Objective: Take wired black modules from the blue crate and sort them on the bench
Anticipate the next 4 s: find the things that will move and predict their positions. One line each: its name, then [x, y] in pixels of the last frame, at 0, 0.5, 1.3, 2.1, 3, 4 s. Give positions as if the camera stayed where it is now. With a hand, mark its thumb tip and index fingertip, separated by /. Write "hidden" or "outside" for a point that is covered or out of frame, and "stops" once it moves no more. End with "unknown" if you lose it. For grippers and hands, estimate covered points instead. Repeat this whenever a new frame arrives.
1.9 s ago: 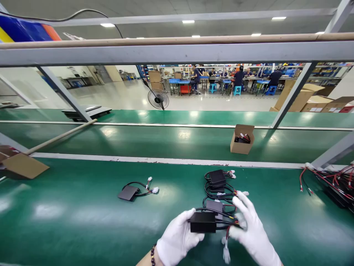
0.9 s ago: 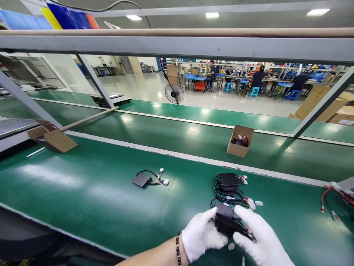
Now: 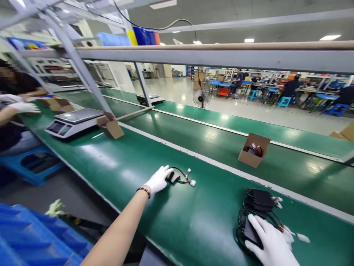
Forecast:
black wired module: [173, 177] [183, 192] [214, 236] [207, 222] [255, 239] [256, 229]

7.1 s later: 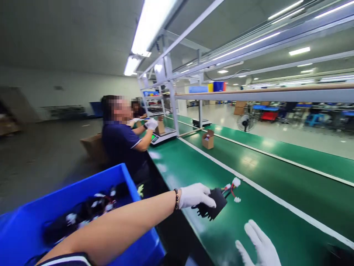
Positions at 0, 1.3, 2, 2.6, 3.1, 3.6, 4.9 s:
black wired module: [216, 202] [249, 247] [255, 249] outside outside outside outside
black wired module: hidden [221, 205] [221, 205] [221, 205] [221, 205] [218, 205] [255, 245]
left hand: [216, 208]/[207, 205] [261, 254]/[242, 222] [246, 222]/[251, 232] [280, 257]/[288, 261] [239, 214]/[234, 206] [219, 210]/[216, 196] [249, 238]/[244, 229]

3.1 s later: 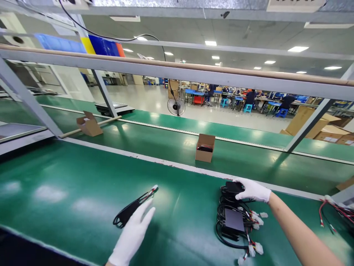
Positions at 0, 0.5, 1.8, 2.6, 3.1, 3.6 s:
black wired module: [129, 213] [135, 209] [157, 238] [154, 241] [162, 245] [179, 240]
left hand: [152, 210]/[153, 200] [137, 214]/[133, 200] [151, 236]/[158, 221] [148, 249]/[148, 243] [154, 255]/[119, 250] [172, 232]/[173, 214]
right hand: [239, 196]/[232, 183] [243, 195]/[232, 180] [161, 244]/[164, 221] [176, 228]/[166, 225] [168, 235]/[163, 233] [178, 251]/[176, 228]

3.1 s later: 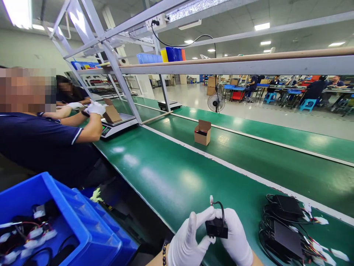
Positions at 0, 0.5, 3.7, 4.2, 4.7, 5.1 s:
black wired module: [217, 228] [236, 232] hidden hidden hidden [297, 244]
black wired module: hidden hidden hidden outside [137, 251] outside
black wired module: hidden hidden hidden hidden [131, 265] outside
left hand: [207, 233]/[191, 216] [225, 221]/[221, 205] outside/[64, 255] outside [139, 251]/[159, 229] [203, 262]/[220, 257]
right hand: [216, 222]/[212, 217] [235, 242]/[231, 219] unknown

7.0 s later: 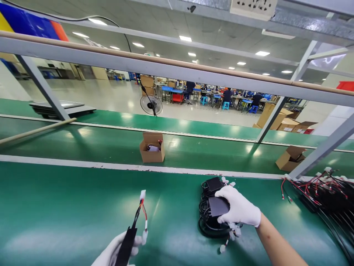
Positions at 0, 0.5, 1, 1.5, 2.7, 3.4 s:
black wired module: hidden hidden [179, 238] [179, 232] [178, 230] [225, 180]
right hand: [221, 223]/[215, 200] [227, 215]/[220, 197] [192, 225]/[183, 223] [195, 233]/[194, 216] [223, 224]/[218, 213] [226, 192]/[221, 175]

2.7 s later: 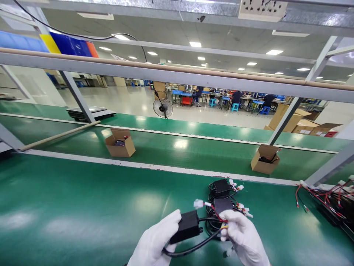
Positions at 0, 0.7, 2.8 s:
black wired module: [185, 226] [232, 182] [224, 188]
left hand: [170, 233]/[178, 222] [232, 176]/[228, 177] [220, 209]/[228, 214]
right hand: [229, 225]/[224, 215] [233, 195]/[228, 177] [215, 177]/[213, 182]

